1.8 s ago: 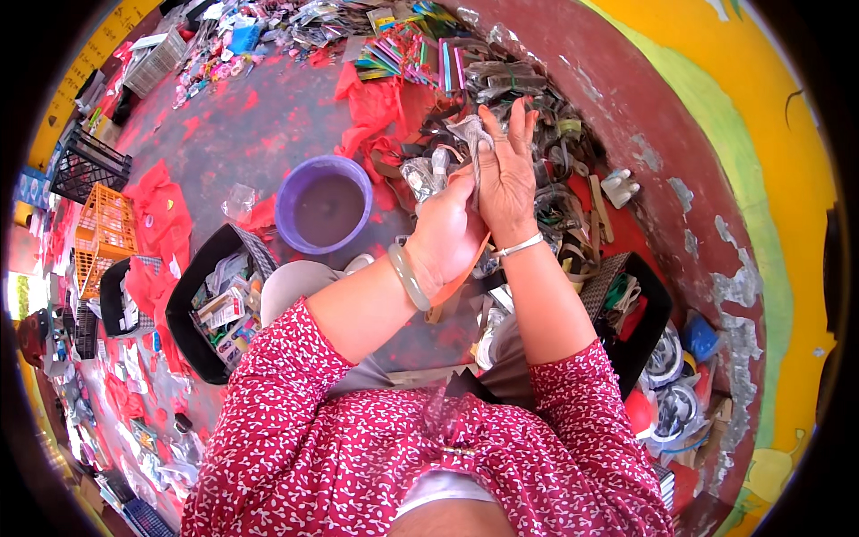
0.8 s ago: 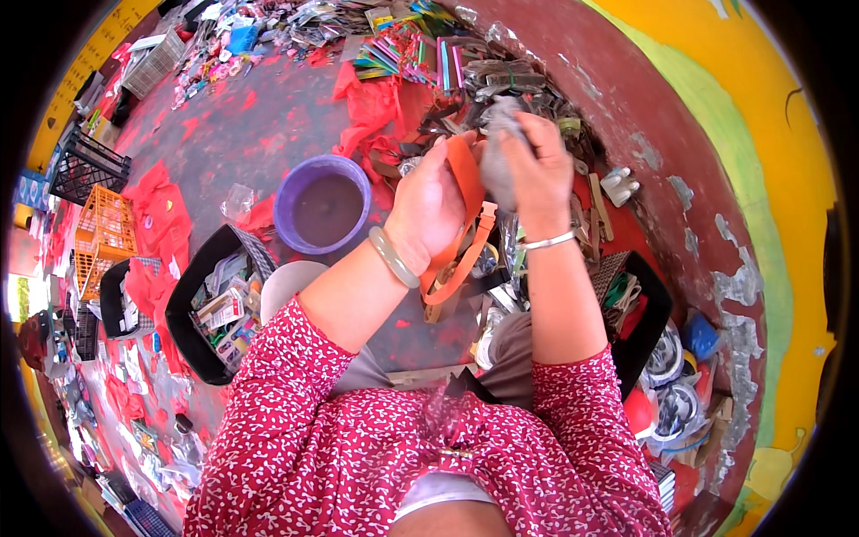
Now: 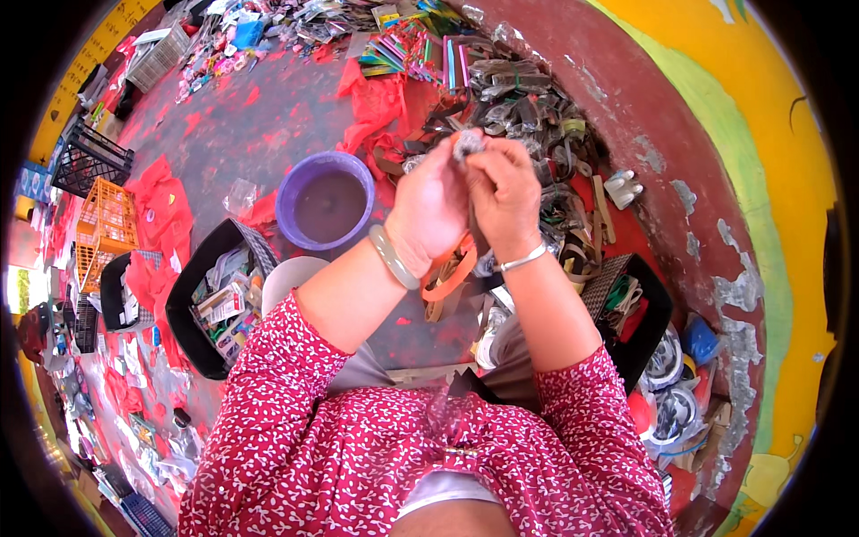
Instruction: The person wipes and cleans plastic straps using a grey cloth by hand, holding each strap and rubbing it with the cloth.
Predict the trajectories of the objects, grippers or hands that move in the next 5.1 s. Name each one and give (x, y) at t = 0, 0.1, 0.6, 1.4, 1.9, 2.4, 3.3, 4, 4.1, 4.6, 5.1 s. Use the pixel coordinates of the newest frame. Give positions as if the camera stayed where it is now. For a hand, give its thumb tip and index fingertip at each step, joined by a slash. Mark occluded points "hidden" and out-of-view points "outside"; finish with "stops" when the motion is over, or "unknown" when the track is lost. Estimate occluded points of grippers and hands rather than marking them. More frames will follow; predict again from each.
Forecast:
orange strap with plastic buckle: (456, 266) (458, 272) (454, 264) (466, 206) (453, 207) (492, 181) (437, 296) (467, 278) (462, 283) (503, 210) (515, 228)
grey cloth: (468, 145) (484, 141) (476, 147) (508, 197) (534, 177) (546, 179) (472, 182) (470, 177) (470, 173) (523, 235) (518, 212)
left hand: (449, 139)/(481, 132) (466, 159)/(492, 153) (450, 147)/(478, 141) (423, 125)/(459, 114) (420, 118)/(439, 105) (483, 189)/(510, 177) (477, 253)/(471, 249) (483, 232)/(504, 219) (474, 238)/(495, 224) (480, 237)/(508, 225) (465, 156)/(495, 179)
right hand: (470, 169)/(473, 161) (479, 157)/(481, 150) (476, 160)/(476, 158) (512, 155)/(512, 156) (543, 147)/(547, 130) (582, 134)/(585, 120) (483, 163)/(485, 157) (483, 173)/(479, 159) (486, 168)/(477, 159) (524, 146)/(493, 174) (532, 158)/(517, 146)

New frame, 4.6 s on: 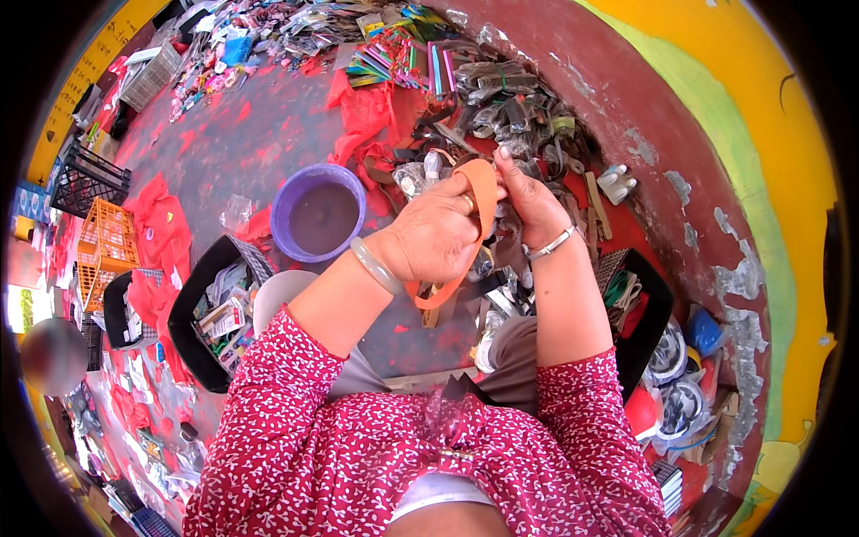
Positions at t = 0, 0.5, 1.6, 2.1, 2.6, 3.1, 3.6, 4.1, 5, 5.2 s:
orange strap with plastic buckle: (485, 212) (497, 230) (436, 292) (435, 294) (438, 297) (432, 299) (434, 296) (446, 196) (403, 198) (425, 186)
grey cloth: (507, 236) (500, 213) (417, 129) (436, 150) (434, 168) (452, 207) (449, 223) (482, 248) (500, 228) (494, 151)
left hand: (463, 241)/(491, 227) (442, 162)/(475, 182) (385, 128)/(422, 114) (411, 145)/(444, 127) (419, 154)/(451, 135) (419, 148)/(448, 129) (420, 147)/(450, 130) (386, 123)/(421, 100) (353, 103)/(390, 83) (367, 106)/(424, 90)
right hand: (502, 147)/(475, 176) (510, 158)/(495, 147) (425, 196)/(404, 161) (446, 171)/(433, 157) (445, 176)/(437, 165) (458, 162)/(454, 150) (452, 167)/(446, 160) (461, 189)/(451, 187) (490, 182)/(484, 183) (554, 113)/(539, 94)

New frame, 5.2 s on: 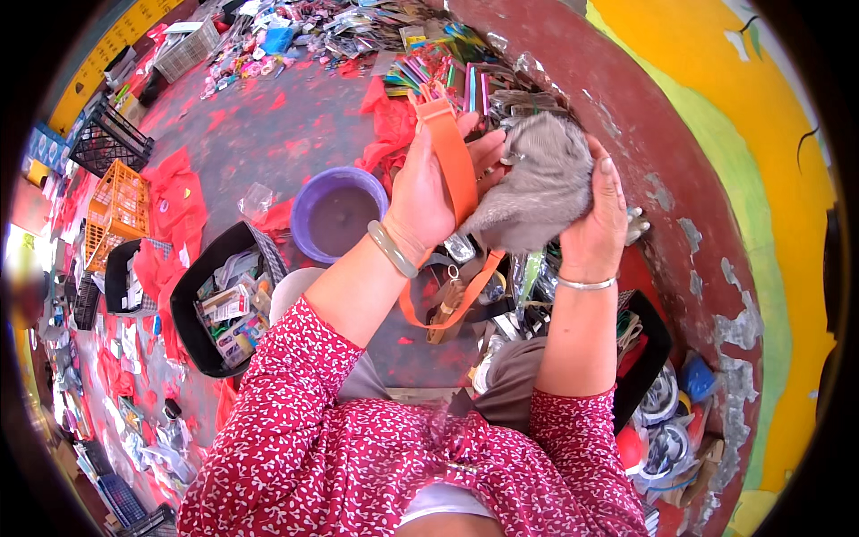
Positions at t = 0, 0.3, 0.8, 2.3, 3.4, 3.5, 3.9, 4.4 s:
orange strap with plastic buckle: (464, 208) (458, 310) (456, 309) (442, 317) (427, 286) (430, 286) (420, 277) (445, 295)
grey cloth: (537, 185) (478, 152) (492, 223) (492, 249) (494, 235) (483, 252) (480, 240) (488, 260)
left hand: (422, 122)/(476, 116) (431, 136)/(495, 137) (477, 165)/(519, 164) (490, 177)/(504, 160) (507, 183)/(510, 169) (504, 178)/(511, 167) (489, 151)/(503, 167) (493, 164)/(508, 182)
right hand: (597, 159)/(585, 139) (467, 186)/(470, 151) (503, 171)/(506, 154) (512, 193)/(501, 176) (504, 193)/(494, 173) (487, 201)/(477, 181) (478, 185)/(465, 182) (486, 216)/(475, 213)

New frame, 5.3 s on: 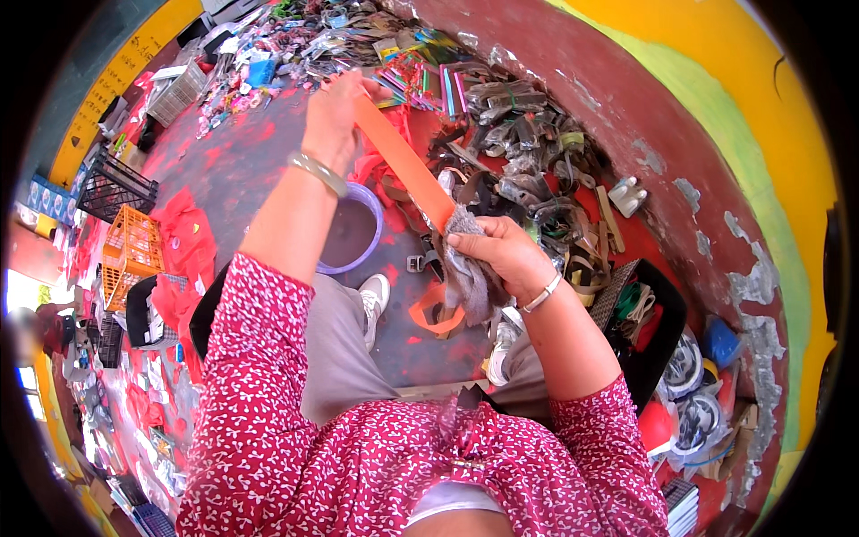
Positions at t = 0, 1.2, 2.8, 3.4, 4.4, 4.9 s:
orange strap with plastic buckle: (429, 197) (404, 204) (407, 255) (404, 205) (402, 239) (422, 226)
grey cloth: (466, 266) (518, 157) (443, 220) (434, 258) (457, 193) (481, 174)
left hand: (358, 70)/(373, 85) (334, 103)/(367, 104) (420, 122)/(460, 151) (366, 101)/(394, 119) (442, 147)/(421, 140) (396, 119)/(412, 117)
right hand: (453, 238)/(447, 244) (565, 139)/(541, 130) (430, 185)/(424, 181) (417, 242)/(410, 238) (480, 171)/(464, 165) (517, 147)/(488, 146)

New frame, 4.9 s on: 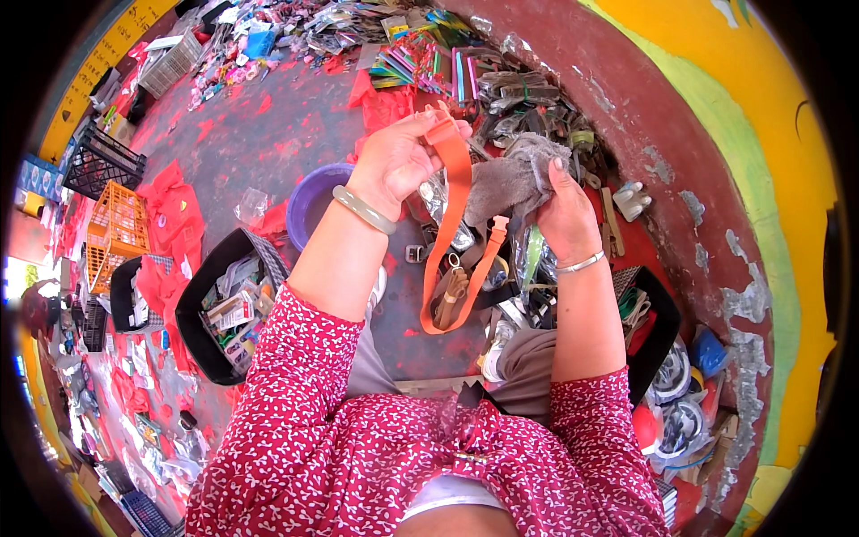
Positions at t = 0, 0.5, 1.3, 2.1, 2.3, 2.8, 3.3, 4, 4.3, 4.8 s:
orange strap with plastic buckle: (447, 228) (446, 228) (438, 230) (441, 245) (430, 275) (427, 297) (436, 306) (448, 189) (452, 304) (450, 164)
grey cloth: (515, 180) (505, 197) (539, 190) (478, 190) (468, 224) (482, 233) (469, 239) (462, 266) (487, 219) (460, 230)
left hand: (429, 109)/(446, 109) (439, 107)/(452, 108) (444, 119)/(465, 123) (465, 128)/(481, 129) (500, 151)/(503, 138) (496, 147)/(504, 149) (471, 142)/(481, 147) (416, 97)/(432, 112) (492, 163)/(504, 198) (439, 115)/(488, 148)
right hand: (557, 158)/(525, 151) (527, 178)/(526, 175) (563, 160)/(555, 152) (479, 184)/(482, 154) (480, 180)/(471, 171) (485, 184)/(474, 174) (470, 186)/(457, 184) (456, 222)/(444, 223) (504, 178)/(496, 173) (449, 183)/(438, 183)

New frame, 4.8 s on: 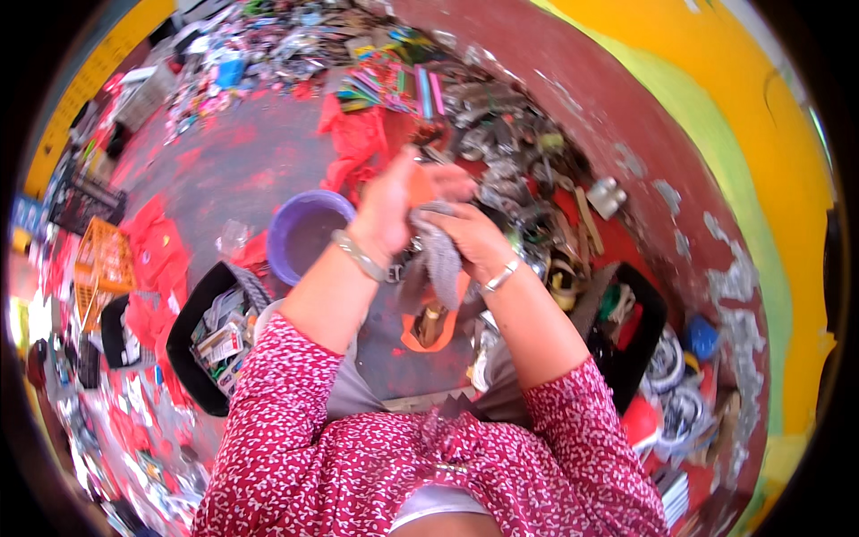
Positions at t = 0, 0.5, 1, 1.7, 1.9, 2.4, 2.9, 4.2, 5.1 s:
orange strap with plastic buckle: (423, 195) (380, 216) (362, 249) (445, 314) (431, 319) (401, 242) (389, 275) (448, 221) (467, 179)
grey cloth: (435, 258) (406, 284) (411, 338) (469, 255) (452, 256) (426, 319) (422, 380) (460, 303) (472, 247)
left hand: (411, 148)/(458, 177) (354, 142)/(374, 146) (330, 131)/(346, 129) (466, 175)/(486, 186) (448, 173)/(465, 181) (379, 147)/(392, 152) (363, 136)/(380, 143) (432, 146)/(448, 152) (473, 163)/(496, 177)
right hand: (422, 213)/(412, 214) (386, 253)/(381, 255) (398, 309)/(402, 306) (465, 216)/(455, 213) (447, 216)/(438, 216) (409, 295)/(401, 296) (401, 363)/(395, 363) (449, 270)/(440, 269) (472, 205)/(462, 203)

